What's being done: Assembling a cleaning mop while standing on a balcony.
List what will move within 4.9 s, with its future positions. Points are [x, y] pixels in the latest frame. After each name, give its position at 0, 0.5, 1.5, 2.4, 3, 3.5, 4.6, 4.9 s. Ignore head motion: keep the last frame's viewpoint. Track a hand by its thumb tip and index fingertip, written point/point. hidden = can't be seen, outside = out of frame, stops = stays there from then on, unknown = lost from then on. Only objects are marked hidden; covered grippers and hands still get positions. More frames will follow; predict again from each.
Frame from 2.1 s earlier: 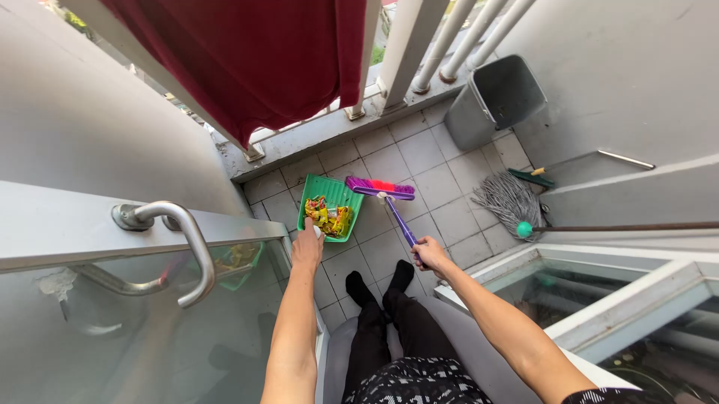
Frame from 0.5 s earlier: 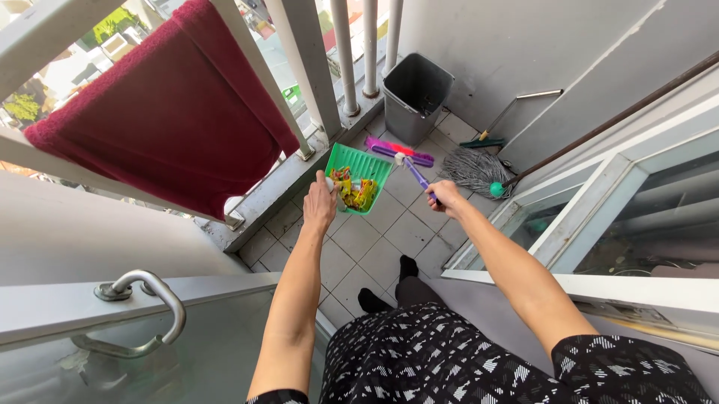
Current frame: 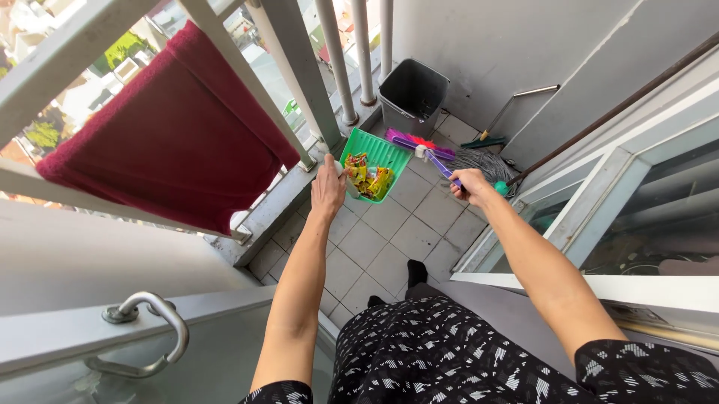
green long-handled dustpan: [372, 165] [377, 152] [411, 93] [437, 64] [443, 66] [439, 62] [442, 60] [436, 69]
purple broom with pink bristles: [428, 154] [452, 144] [462, 93] [479, 57] [477, 34] [476, 16] [469, 28] [468, 25]
pile of yellow snack wrappers: [368, 177] [371, 163] [405, 107] [433, 74] [439, 71] [436, 69] [443, 66] [439, 75]
left hand: [346, 170]/[332, 164] [344, 144]/[329, 140] [390, 59]/[375, 48] outside outside outside outside outside
right hand: [451, 176]/[453, 180] [478, 161]/[482, 165] [489, 108]/[492, 113] [488, 93]/[492, 94] [516, 90]/[513, 84] [528, 91]/[521, 80] [530, 103]/[522, 89] [529, 101]/[520, 89]

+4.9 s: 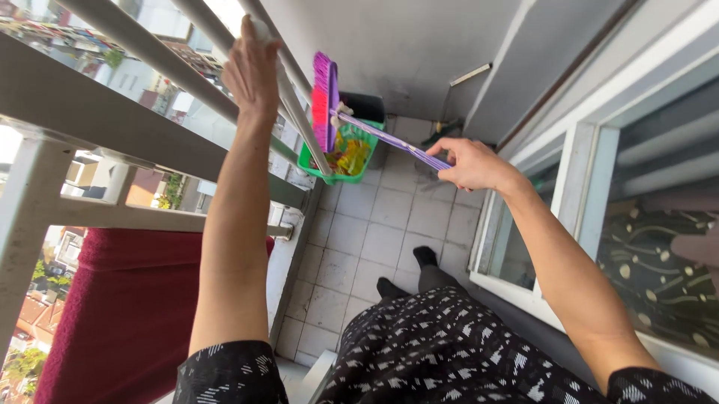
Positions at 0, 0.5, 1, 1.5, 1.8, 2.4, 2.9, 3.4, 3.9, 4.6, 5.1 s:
green long-handled dustpan: [342, 151] [344, 155] [338, 157] [343, 157] [345, 156] [367, 138] [366, 137] [367, 145] [367, 153] [362, 142] [361, 129]
purple broom with pink bristles: [346, 118] [352, 111] [379, 103] [420, 129] [434, 149] [426, 128] [431, 122] [427, 129] [428, 129] [428, 130] [421, 111]
pile of yellow snack wrappers: [347, 156] [347, 158] [339, 158] [345, 158] [348, 157] [368, 141] [368, 138] [371, 141] [374, 156] [366, 147] [360, 135]
left hand: [279, 43]/[243, 16] [280, 46]/[243, 16] [273, 40]/[250, 26] [272, 35]/[249, 14] [273, 30]/[251, 4] [325, 25]/outside [349, 25]/outside [322, 8]/outside [298, 10]/outside [325, 17]/outside [331, 10]/outside
right hand: [442, 175]/[430, 158] [443, 170]/[432, 152] [466, 183]/[459, 163] [483, 213]/[477, 196] [485, 223]/[482, 210] [454, 178]/[452, 177] [441, 145]/[444, 150] [439, 143]/[443, 148] [441, 142]/[443, 147] [459, 132]/[461, 140] [469, 116]/[467, 125]

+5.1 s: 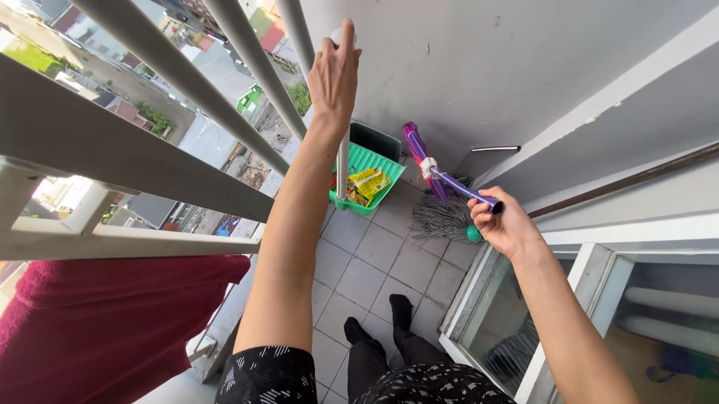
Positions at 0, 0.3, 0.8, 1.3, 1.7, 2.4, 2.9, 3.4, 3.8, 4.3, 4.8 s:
green long-handled dustpan: [366, 180] [363, 167] [368, 167] [368, 171] [369, 173] [364, 166] [371, 155] [387, 156] [381, 151] [380, 148] [389, 147]
purple broom with pink bristles: [434, 172] [432, 153] [429, 168] [432, 165] [432, 165] [433, 161] [436, 158] [438, 165] [435, 167] stops
pile of yellow snack wrappers: [364, 185] [361, 175] [364, 175] [370, 169] [372, 170] [372, 159] [374, 160] [385, 157] [370, 139] [354, 128] hidden
left hand: [356, 49]/[344, 21] [360, 46]/[347, 8] [366, 49]/[356, 14] [362, 16]/[358, 13] [357, 10]/outside outside/[334, 7] [277, 1]/outside [245, 23]/outside [220, 38]/[170, 3] [211, 32]/[167, 4] [229, 33]/outside
right hand: [484, 189]/[480, 198] [479, 167]/[476, 176] [472, 167]/[471, 176] [477, 166]/[475, 175] [477, 170]/[475, 178] [479, 172]/[476, 182] [482, 175]/[477, 185] [483, 179]/[480, 188] [485, 183]/[481, 191] [482, 183]/[478, 192] [481, 187]/[478, 196]

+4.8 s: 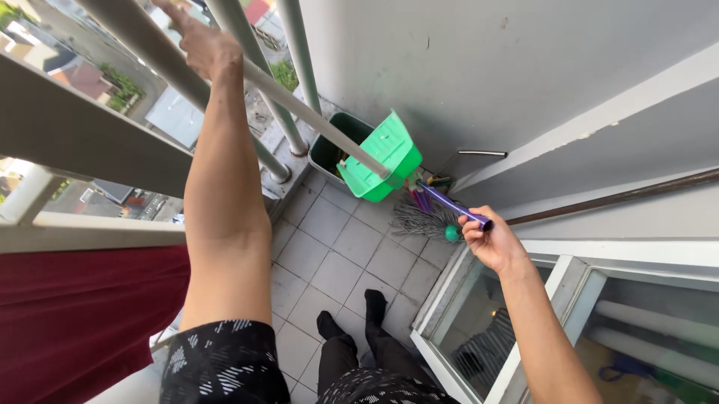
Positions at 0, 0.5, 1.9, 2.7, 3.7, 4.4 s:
green long-handled dustpan: [380, 160] [364, 159] [351, 175] [344, 212] [348, 296] [332, 390]
purple broom with pink bristles: [425, 186] [419, 190] [411, 204] [413, 226] [420, 275] [416, 318]
left hand: [212, 37]/outside [226, 48]/[161, 2] [319, 52]/[299, 12] [329, 141]/[316, 99] [321, 230]/[294, 207] [310, 329]/[278, 321]
right hand: [473, 208]/[469, 217] [470, 210]/[466, 218] [450, 203]/[452, 211] [447, 214]/[444, 223] [451, 261]/[452, 270] [448, 307]/[450, 317]

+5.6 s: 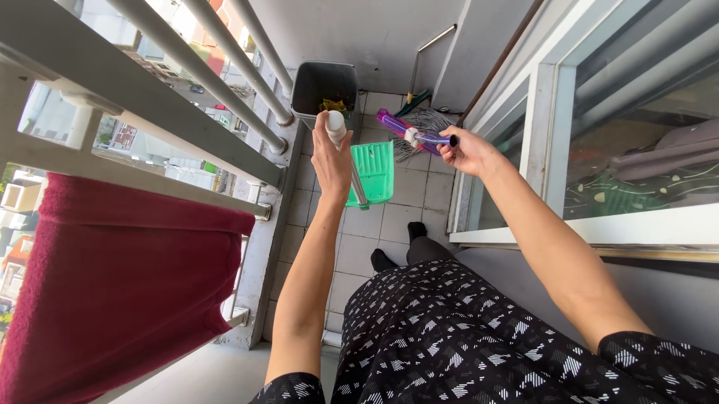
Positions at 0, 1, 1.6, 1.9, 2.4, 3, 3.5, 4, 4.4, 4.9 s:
green long-handled dustpan: [368, 174] [416, 192] [430, 209] [432, 211] [440, 215] [451, 198] [449, 196] [447, 197] [445, 191] [440, 186]
purple broom with pink bristles: [416, 136] [436, 171] [431, 186] [434, 189] [439, 197] [453, 187] [452, 184] [449, 185] [446, 185] [439, 183]
left hand: [349, 133]/[325, 110] [433, 191]/[422, 175] [456, 206]/[449, 188] [465, 209]/[458, 190] [478, 208]/[469, 193] [491, 213]/[483, 196] [489, 202]/[482, 185] [486, 197]/[478, 186] [478, 196]/[467, 189] [478, 202]/[470, 187]
right hand: [442, 131]/[443, 140] [461, 179]/[463, 184] [454, 178]/[457, 184] [463, 177]/[468, 184] [471, 182]/[472, 189] [482, 181]/[477, 187] [478, 187]/[480, 178] [479, 184]/[477, 176] [476, 192]/[471, 180] [476, 199]/[472, 184]

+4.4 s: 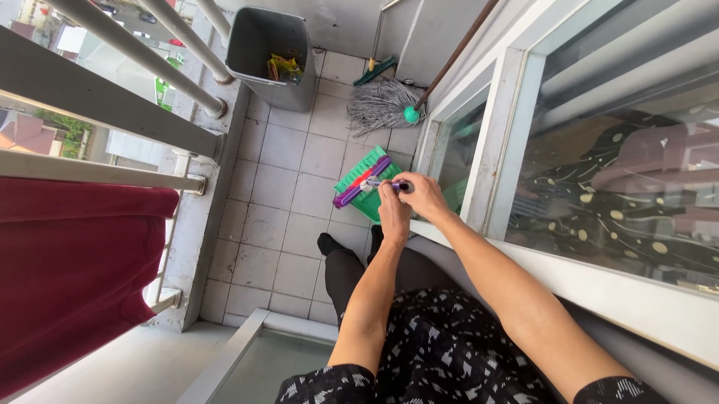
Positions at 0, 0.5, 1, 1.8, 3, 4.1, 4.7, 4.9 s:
green long-handled dustpan: [370, 189] [366, 182] [368, 173] [380, 162] [385, 157] [398, 136] stops
purple broom with pink bristles: [370, 183] [364, 178] [371, 174] [387, 167] [392, 141] [410, 135] stops
left hand: [405, 194]/[394, 186] [406, 200]/[397, 184] [406, 186]/[410, 178] [435, 175]/[437, 165] [427, 141]/[427, 136] [447, 156]/[469, 133] [441, 158]/[464, 125] [436, 159]/[459, 128]
right hand: [401, 193]/[396, 178] [402, 197]/[399, 182] [413, 206]/[418, 188] [443, 178]/[450, 164] [442, 173]/[452, 159] [448, 158]/[464, 151] [445, 162]/[462, 150] [443, 165]/[461, 150]

